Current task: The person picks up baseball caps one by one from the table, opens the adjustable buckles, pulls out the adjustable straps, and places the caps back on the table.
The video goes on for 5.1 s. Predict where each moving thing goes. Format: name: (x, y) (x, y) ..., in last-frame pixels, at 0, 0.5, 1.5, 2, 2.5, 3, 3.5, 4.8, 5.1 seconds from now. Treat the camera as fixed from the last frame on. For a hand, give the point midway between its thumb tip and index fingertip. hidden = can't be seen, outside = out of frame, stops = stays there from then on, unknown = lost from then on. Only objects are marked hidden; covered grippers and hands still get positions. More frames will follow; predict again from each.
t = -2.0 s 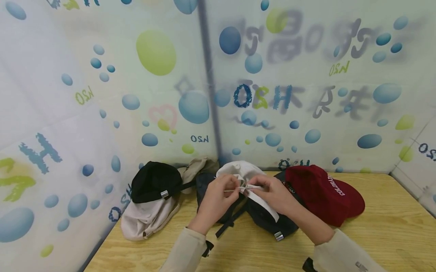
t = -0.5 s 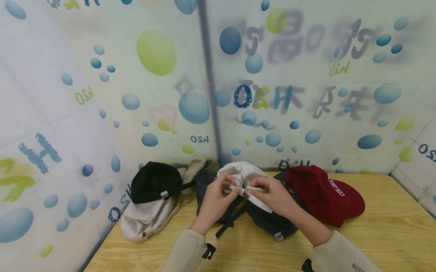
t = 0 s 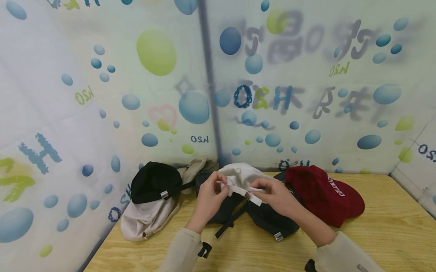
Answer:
white baseball cap: (242, 176) (242, 176) (248, 180) (248, 180) (249, 181) (257, 185) (270, 166) (351, 141) (365, 143)
left hand: (224, 185) (232, 187) (227, 189) (233, 190) (234, 192) (234, 198) (227, 191) (208, 194) (198, 190)
right hand: (246, 193) (245, 193) (258, 196) (247, 173) (246, 168) (252, 163) (278, 137) (355, 105) (370, 106)

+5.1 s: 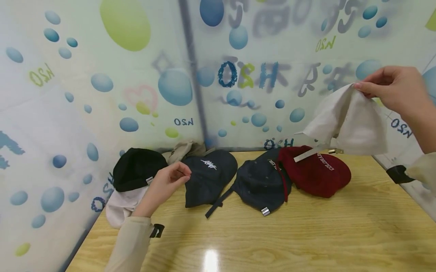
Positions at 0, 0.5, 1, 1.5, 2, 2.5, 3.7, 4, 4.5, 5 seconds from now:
white baseball cap: (349, 122) (366, 129) (372, 138) (365, 150) (365, 161) (360, 162) (350, 160) (359, 163) stops
black baseball cap: (139, 168) (139, 168) (139, 168) (139, 168) (139, 168) (145, 169) (143, 163) (144, 156) (159, 151) (183, 150)
left hand: (186, 177) (167, 163) (144, 149) (141, 145) (139, 149) (132, 150) (124, 144) (122, 136) (135, 127) (151, 123)
right hand: (355, 85) (374, 94) (375, 105) (370, 123) (371, 139) (360, 151) (348, 162) (349, 162) (334, 159) (310, 158)

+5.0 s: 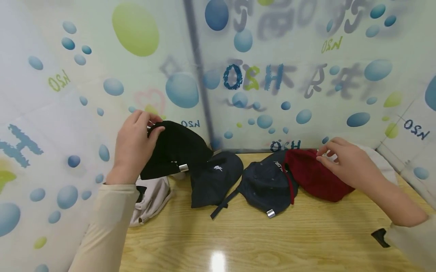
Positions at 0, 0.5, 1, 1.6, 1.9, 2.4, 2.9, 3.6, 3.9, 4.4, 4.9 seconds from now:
black baseball cap: (174, 149) (193, 150) (215, 153) (233, 156) (235, 157) (239, 161) (238, 171) (241, 162) (241, 159) (240, 156) (240, 153)
left hand: (157, 125) (178, 123) (206, 128) (227, 134) (229, 135) (230, 139) (222, 144) (239, 189) (237, 178) (240, 170) (239, 168)
right hand: (316, 160) (279, 161) (248, 169) (246, 177) (251, 171) (254, 172) (254, 175) (253, 165) (253, 166) (249, 170) (245, 170)

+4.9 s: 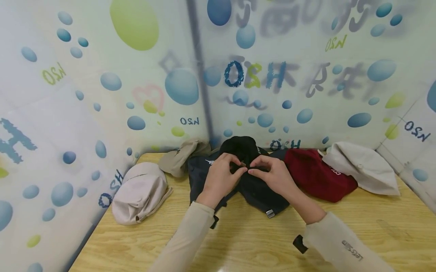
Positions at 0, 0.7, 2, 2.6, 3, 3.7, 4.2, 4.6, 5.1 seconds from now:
left hand: (239, 167) (237, 168) (235, 165) (240, 163) (234, 161) (239, 166) (233, 168) (222, 164) (211, 160)
right hand: (246, 170) (243, 171) (243, 164) (246, 159) (250, 158) (249, 160) (249, 162) (256, 161) (262, 160)

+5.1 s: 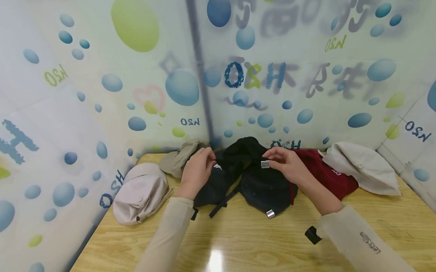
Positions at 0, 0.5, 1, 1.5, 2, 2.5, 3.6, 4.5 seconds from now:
black baseball cap: (243, 154) (240, 155) (248, 162) (250, 164) stops
pale pink baseball cap: (141, 193) (141, 193) (141, 193) (141, 193) (141, 193) (141, 193) (141, 193) (154, 198)
left hand: (211, 161) (207, 159) (202, 167) (193, 171) (187, 180) (163, 178) (141, 199) (134, 184)
right hand: (262, 160) (256, 165) (251, 173) (254, 175) (257, 175) (259, 174) stops

